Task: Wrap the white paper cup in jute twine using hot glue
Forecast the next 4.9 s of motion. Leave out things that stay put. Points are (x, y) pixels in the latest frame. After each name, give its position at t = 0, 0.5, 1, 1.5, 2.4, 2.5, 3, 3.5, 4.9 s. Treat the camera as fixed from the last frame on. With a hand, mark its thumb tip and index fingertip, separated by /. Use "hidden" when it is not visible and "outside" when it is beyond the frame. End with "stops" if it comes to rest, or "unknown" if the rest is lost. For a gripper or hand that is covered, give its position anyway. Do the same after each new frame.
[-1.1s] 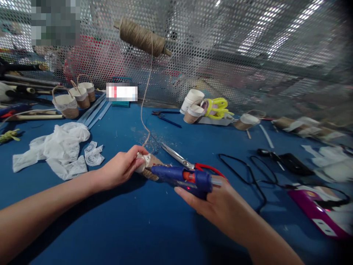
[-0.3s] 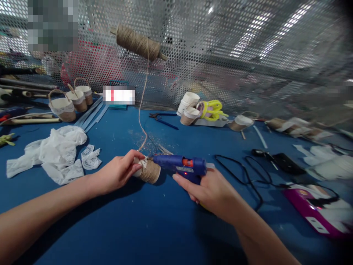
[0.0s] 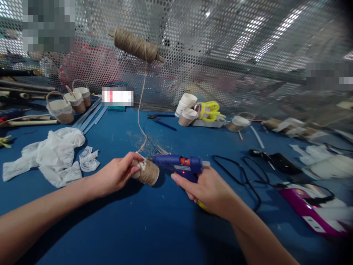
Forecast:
blue hot glue gun: (181, 164) (182, 165) (183, 169) (183, 167) (182, 164) (181, 163) (199, 134) (180, 138) (187, 144)
twine-wrapped paper cup: (147, 172) (147, 172) (147, 173) (146, 173) (146, 172) (146, 172) (146, 172) (147, 173) (154, 187)
jute twine strand: (138, 118) (138, 118) (138, 118) (138, 118) (138, 118) (138, 118) (138, 118) (138, 118) (155, 131)
left hand: (137, 166)/(141, 162) (136, 166)/(141, 161) (137, 166)/(141, 162) (136, 167)/(141, 162) (136, 166)/(140, 162) (136, 166)/(141, 161) (136, 166)/(140, 161) (137, 168)/(143, 163) (142, 180)/(151, 161)

